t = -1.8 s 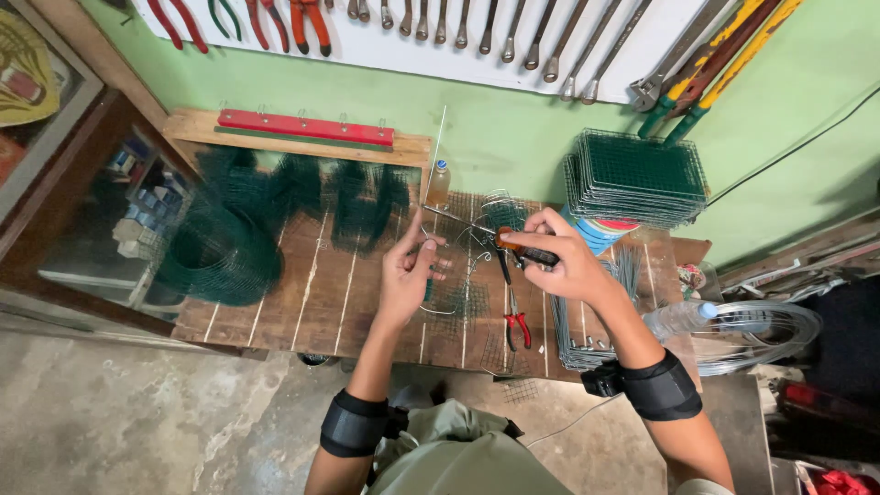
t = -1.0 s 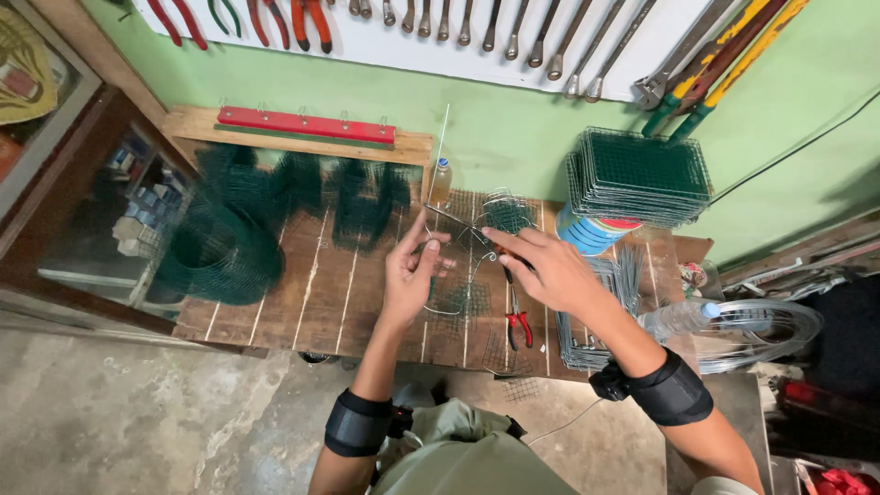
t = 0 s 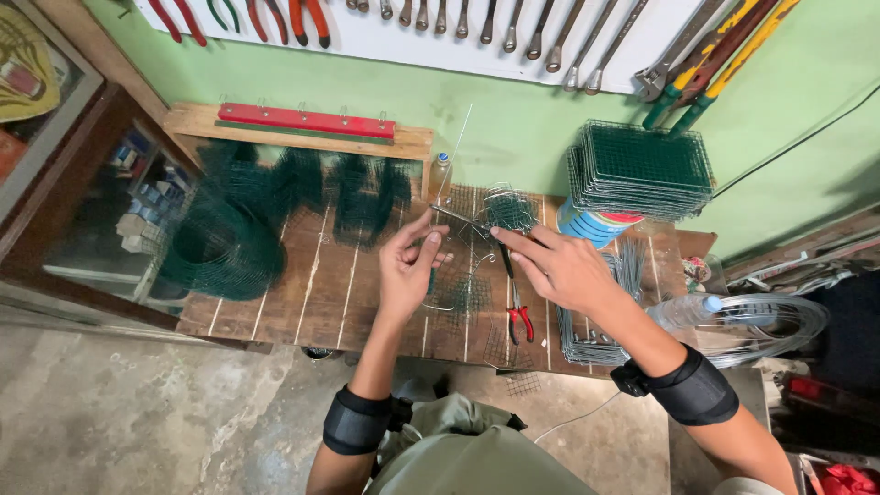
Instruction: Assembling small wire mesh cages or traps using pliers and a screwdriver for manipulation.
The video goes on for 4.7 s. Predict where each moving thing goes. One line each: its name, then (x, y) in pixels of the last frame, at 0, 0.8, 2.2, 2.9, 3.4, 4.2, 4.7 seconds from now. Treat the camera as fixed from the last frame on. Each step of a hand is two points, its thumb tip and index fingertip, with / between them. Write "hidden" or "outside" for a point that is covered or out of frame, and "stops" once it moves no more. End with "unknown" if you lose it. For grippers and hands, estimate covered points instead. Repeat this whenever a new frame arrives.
orange and black screwdriver: (490, 231) (492, 241) (498, 273) (498, 270) (499, 270) stops
wire-framed mesh trap door with hook: (451, 275) (446, 269) (443, 280) (440, 287) stops
left hand: (435, 236)/(430, 211) (429, 226)/(434, 216) (428, 237)/(433, 227) (420, 238)/(424, 227) (421, 240)/(426, 230) (427, 243)/(432, 233) (428, 244)/(433, 232)
right hand: (517, 258)/(494, 229) (516, 268)/(496, 238) (505, 288)/(486, 257) (501, 286)/(484, 255) (502, 287)/(488, 254) stops

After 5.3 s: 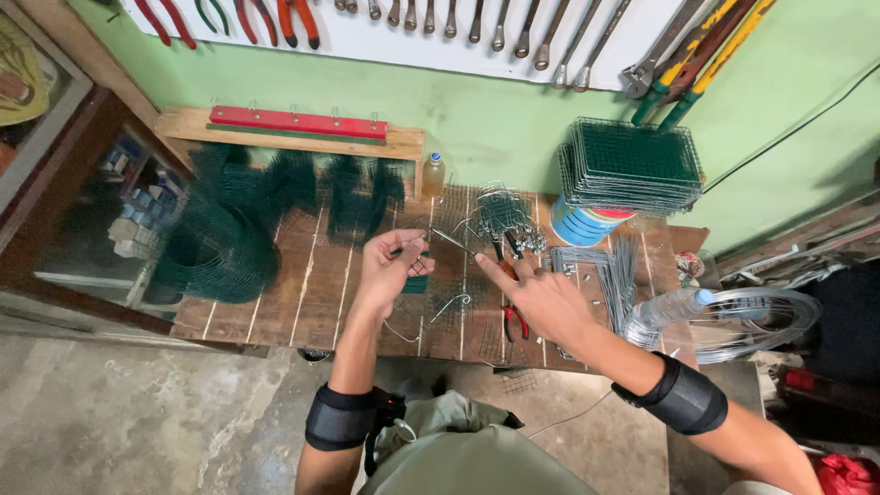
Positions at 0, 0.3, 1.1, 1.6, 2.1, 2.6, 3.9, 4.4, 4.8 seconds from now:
orange and black screwdriver: (498, 264) (497, 254) (500, 247) (485, 190) (457, 205) (453, 240) (431, 233) (418, 231) (419, 236)
wire-framed mesh trap door with hook: (410, 302) (410, 293) (372, 274) (390, 233) (358, 236) (339, 254) (328, 256) (326, 260) (327, 274)
left hand: (420, 241)/(424, 236) (417, 232)/(421, 227) (403, 223)/(411, 217) (367, 198)/(374, 186) (426, 234)/(427, 219) (392, 210)/(392, 201) (377, 201)/(379, 193) (376, 209)/(377, 205) (376, 216)/(373, 211)
right hand: (527, 299)/(484, 253) (526, 290)/(480, 244) (495, 264)/(506, 255) (452, 224)/(467, 214) (428, 231)/(443, 222) (452, 262)/(455, 254) (431, 255)/(425, 219) (427, 252)/(412, 219) (431, 262)/(417, 224)

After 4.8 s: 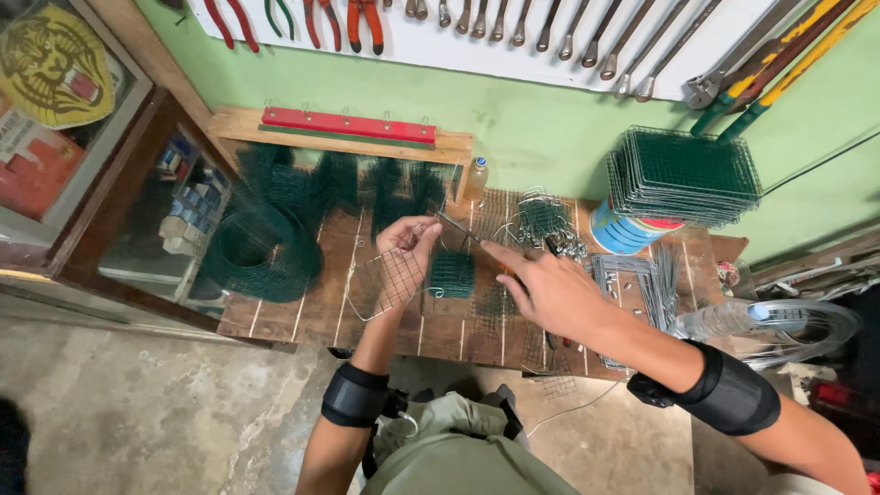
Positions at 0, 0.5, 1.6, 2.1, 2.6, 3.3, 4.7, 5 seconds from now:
orange and black screwdriver: (492, 252) (495, 259) (480, 270) (485, 274) (500, 209) (491, 207) (504, 209) (491, 263)
wire-framed mesh trap door with hook: (386, 282) (388, 287) (381, 288) (380, 289) (391, 291) (395, 299) (391, 280) (381, 276)
left hand: (437, 227)/(434, 221) (435, 222)/(430, 221) (419, 222)/(415, 221) (419, 223)/(415, 220) (455, 240)/(444, 227) (453, 241)/(445, 238) (437, 226)/(427, 221) (422, 216)/(416, 203)
right hand: (505, 279)/(489, 240) (495, 281)/(483, 239) (497, 273)/(472, 251) (502, 272)/(477, 254) (467, 233)/(478, 229) (455, 230)/(475, 220) (471, 229)/(485, 221) (498, 268)/(484, 241)

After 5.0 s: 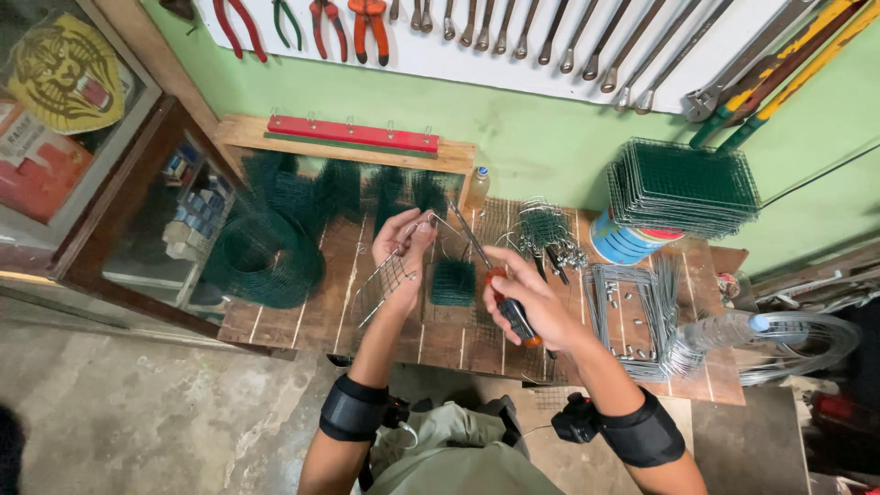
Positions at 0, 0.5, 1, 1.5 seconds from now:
left hand: (424, 225)/(418, 212) (432, 227)/(433, 218) stops
right hand: (499, 277)/(486, 251) (495, 295)/(480, 259) (505, 286)/(485, 257) (507, 281)/(486, 253)

